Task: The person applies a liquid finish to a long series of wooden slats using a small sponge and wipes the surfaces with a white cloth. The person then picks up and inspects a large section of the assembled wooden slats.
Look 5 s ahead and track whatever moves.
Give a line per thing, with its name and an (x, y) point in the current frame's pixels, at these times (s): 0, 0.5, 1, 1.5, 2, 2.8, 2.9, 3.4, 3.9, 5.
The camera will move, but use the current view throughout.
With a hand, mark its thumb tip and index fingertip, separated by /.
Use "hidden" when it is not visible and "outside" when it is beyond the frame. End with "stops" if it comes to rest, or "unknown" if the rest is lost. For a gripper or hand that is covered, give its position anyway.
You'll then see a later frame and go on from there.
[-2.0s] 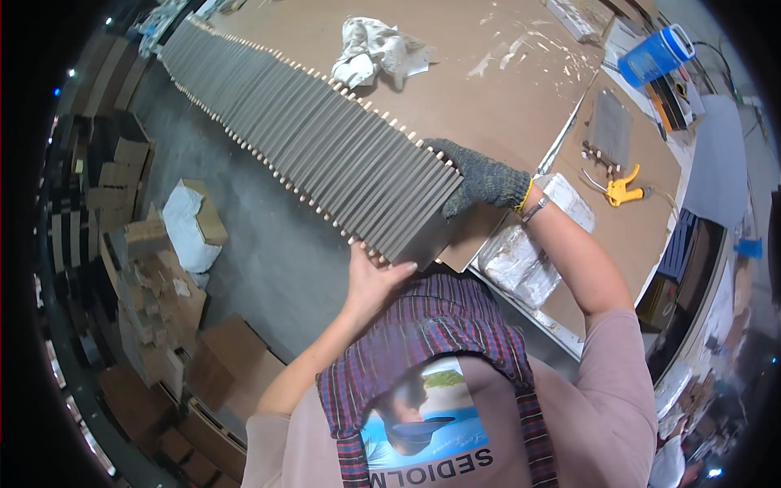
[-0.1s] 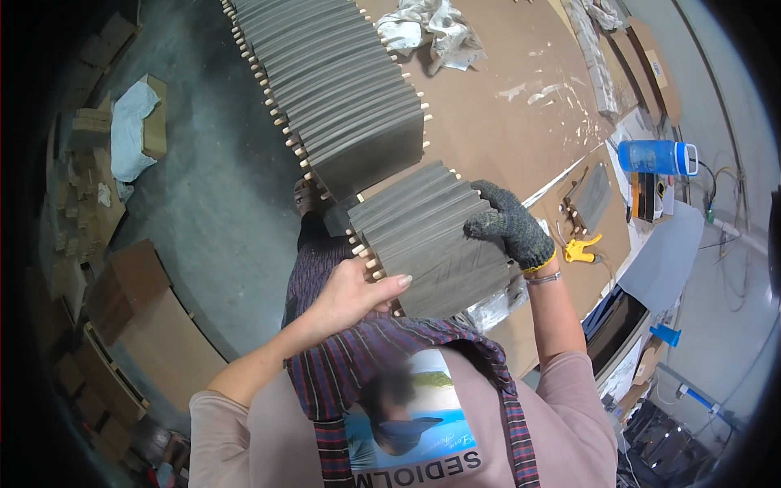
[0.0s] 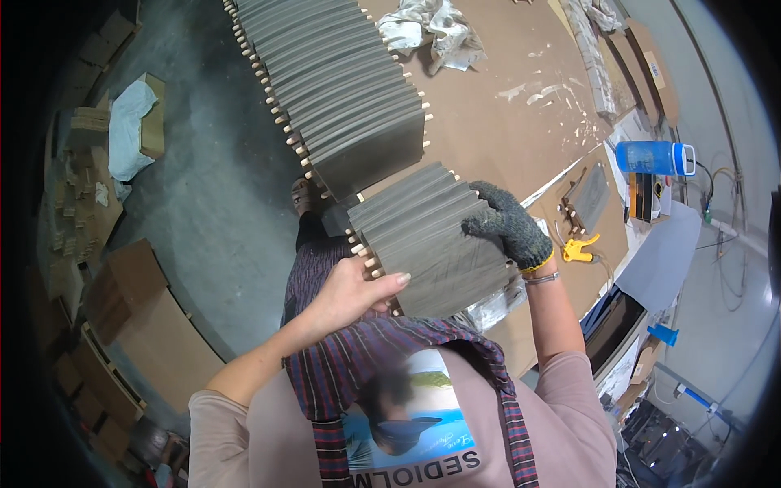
bunch of gray wooden slats with dowels: (427, 240) (428, 241) (430, 236) (420, 218) (400, 208) (408, 215) stops
left hand: (405, 275)/(398, 275) (404, 265)/(400, 268) (407, 264)/(398, 267) (400, 268)/(388, 239) (380, 262)/(360, 223) (343, 264)/(314, 207) (323, 255)/(305, 213) (282, 206)/(292, 194) (220, 66)/(231, 60) outside
right hand: (463, 226)/(464, 192) (467, 221)/(465, 192) (471, 225)/(463, 200) (457, 220)/(462, 169) (432, 214)/(438, 148) (453, 206)/(482, 177) (436, 251)/(455, 232) (371, 267)/(420, 246) (393, 272)/(417, 263) (364, 316)/(392, 327)

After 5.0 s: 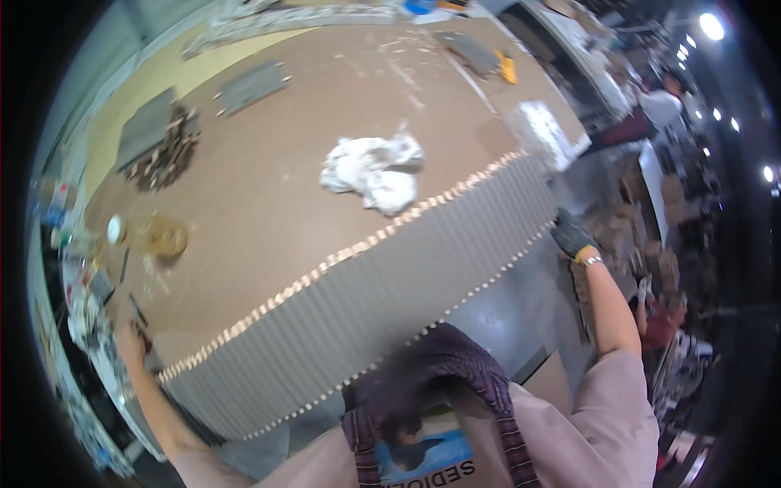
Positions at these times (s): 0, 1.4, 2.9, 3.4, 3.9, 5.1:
small yellow sponge: hidden hidden (495, 166) (483, 150) (483, 151) (469, 178)
left hand: (137, 323)/(132, 314) (146, 313)/(134, 309) (495, 180)/(495, 162) (482, 164)/(487, 149) (486, 165)/(486, 151) (472, 193)/(467, 178)
right hand: (558, 230)/(561, 213) (512, 203)/(513, 190) (525, 183)/(498, 153) (524, 184)/(500, 158) (525, 182)/(504, 157) (520, 181)/(492, 149)

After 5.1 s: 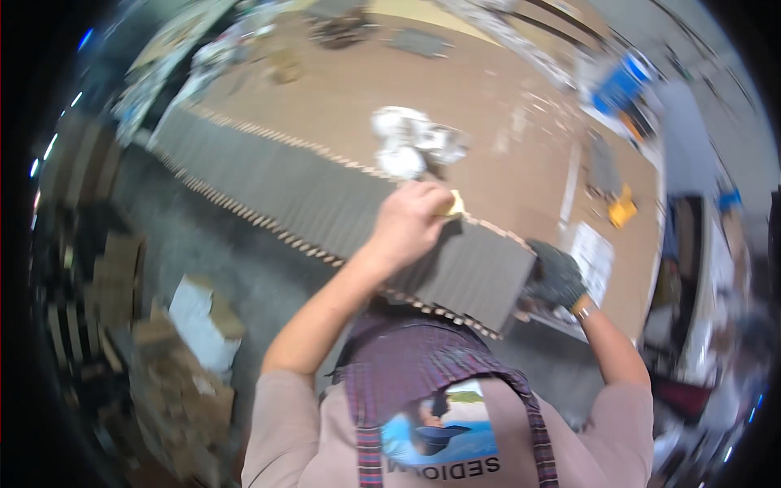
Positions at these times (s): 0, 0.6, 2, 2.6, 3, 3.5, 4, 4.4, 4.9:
small yellow sponge: (450, 204) (488, 205) (514, 224) (454, 196) (455, 197) (343, 220) (336, 250) (342, 258) (424, 291)
left hand: (442, 219)/(448, 201) (483, 213)/(496, 213) (501, 218)/(511, 216) (442, 200)/(456, 195) (439, 197)/(454, 192) (334, 230)/(337, 207) (328, 263)/(327, 240) (335, 271)/(333, 248) (401, 299)/(413, 288)
right hand: (520, 291)/(529, 243) (516, 295)/(525, 248) (517, 293)/(525, 250) (516, 293)/(525, 244) (518, 294)/(526, 247) (527, 263)/(530, 231) (448, 256)/(473, 218) (447, 256)/(470, 217) (477, 252)/(496, 222)

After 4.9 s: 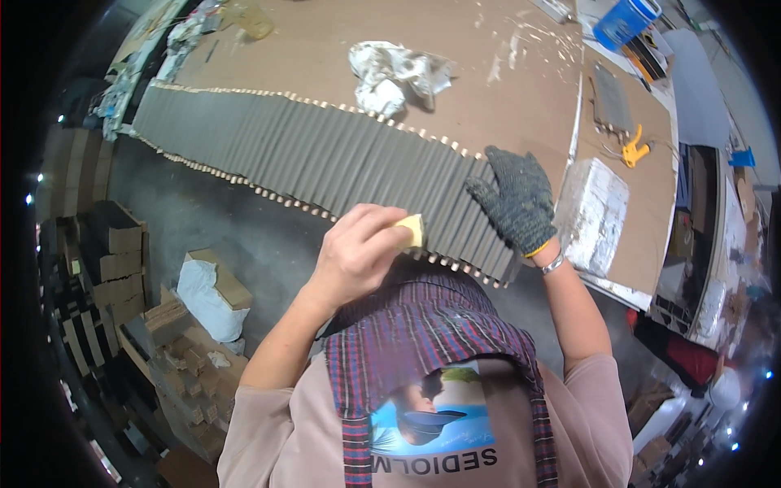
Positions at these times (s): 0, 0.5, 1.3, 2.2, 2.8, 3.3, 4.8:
small yellow sponge: (410, 231) (324, 135) (359, 115) (360, 109) (276, 78) (269, 76) (262, 86)
left hand: (386, 242)/(397, 228) (322, 150)/(327, 131) (343, 112)/(355, 104) (344, 117)/(360, 106) (269, 89)/(276, 76) (262, 88)/(271, 78) (255, 94)/(257, 84)
right hand: (473, 185)/(493, 152) (471, 183)/(493, 154) (469, 188)/(493, 157) (475, 188)/(495, 157) (500, 202)/(514, 168) (511, 208)/(520, 173) (514, 195)/(532, 170)

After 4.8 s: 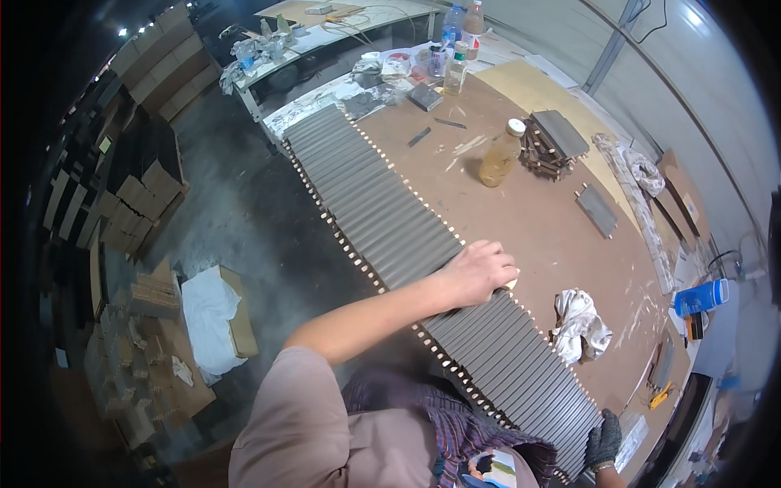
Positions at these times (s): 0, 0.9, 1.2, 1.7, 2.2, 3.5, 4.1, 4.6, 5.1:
small yellow sponge: (509, 282) (316, 217) (306, 194) (306, 212) (355, 258) (376, 301) (386, 339) (300, 227) (289, 181)
left hand: (494, 280)/(506, 275) (307, 225)/(310, 207) (301, 207)/(303, 189) (305, 221)/(309, 205) (341, 274)/(349, 259) (368, 316)/(375, 298) (382, 344)/(386, 331) (298, 237)/(297, 219) (287, 185)/(290, 170)
right hand: (594, 429)/(606, 412) (592, 432)/(606, 415) (592, 433)/(605, 415) (591, 434)/(604, 416) (591, 436)/(604, 417) (594, 431)/(607, 413) (593, 428)/(605, 411) (566, 402)/(585, 380) (546, 378)/(566, 360)

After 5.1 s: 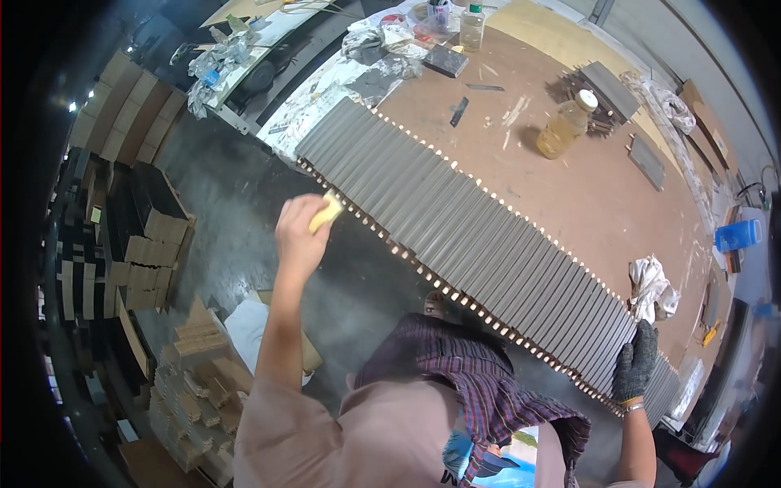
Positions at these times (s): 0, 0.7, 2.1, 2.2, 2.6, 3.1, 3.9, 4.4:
small yellow sponge: (326, 212) (330, 197) (287, 165) (289, 161) (330, 132) (378, 119) (429, 135) (463, 156)
left hand: (324, 217)/(323, 200) (322, 210)/(324, 193) (283, 180)/(284, 163) (281, 175)/(283, 159) (321, 144)/(326, 127) (360, 119)/(373, 108) (410, 138)/(428, 130) (443, 158)/(461, 152)

